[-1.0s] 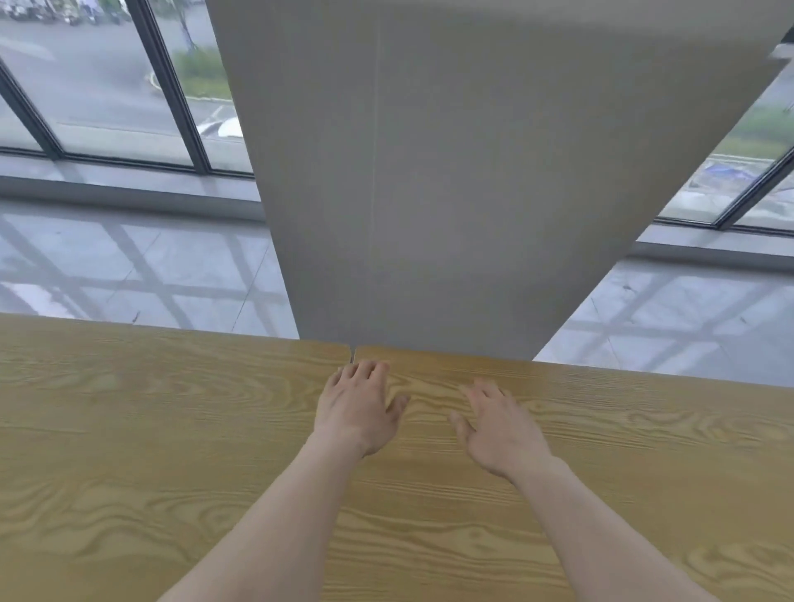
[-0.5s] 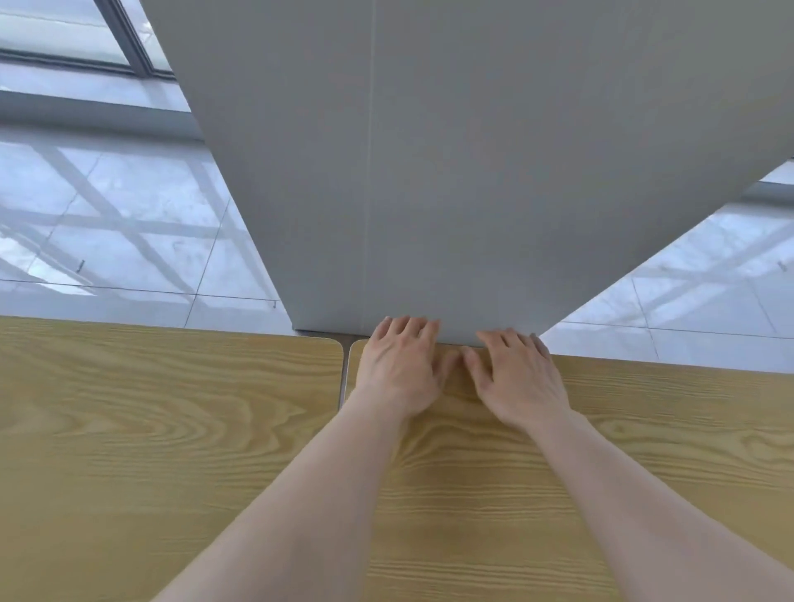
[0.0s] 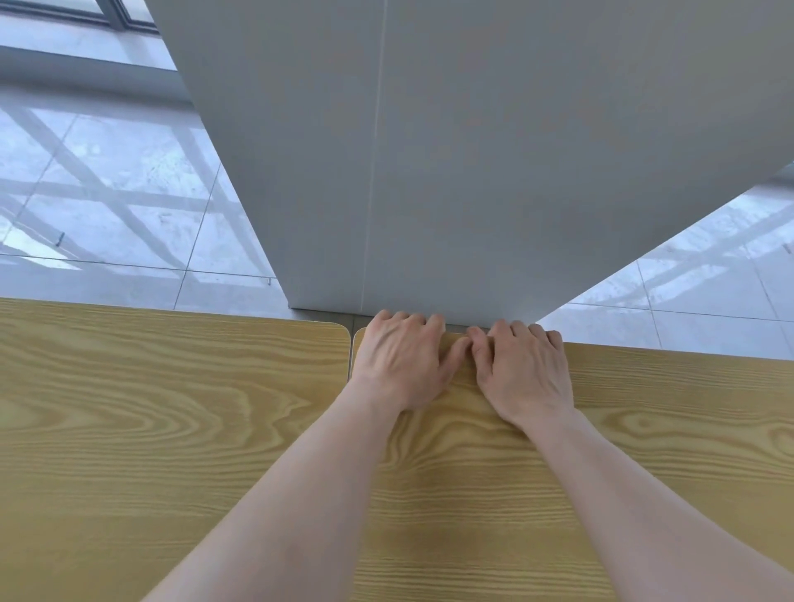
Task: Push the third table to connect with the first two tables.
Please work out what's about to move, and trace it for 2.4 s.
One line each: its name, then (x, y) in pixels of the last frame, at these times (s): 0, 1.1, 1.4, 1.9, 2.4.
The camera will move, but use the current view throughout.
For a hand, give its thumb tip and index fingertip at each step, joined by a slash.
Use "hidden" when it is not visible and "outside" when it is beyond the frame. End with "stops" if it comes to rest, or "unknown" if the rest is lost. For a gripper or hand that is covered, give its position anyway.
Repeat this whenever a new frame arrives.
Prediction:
light wooden table: (583, 472) (637, 600) stops
left hand: (467, 337)/(427, 349) outside outside outside outside
right hand: (474, 334)/(496, 363) outside outside outside outside

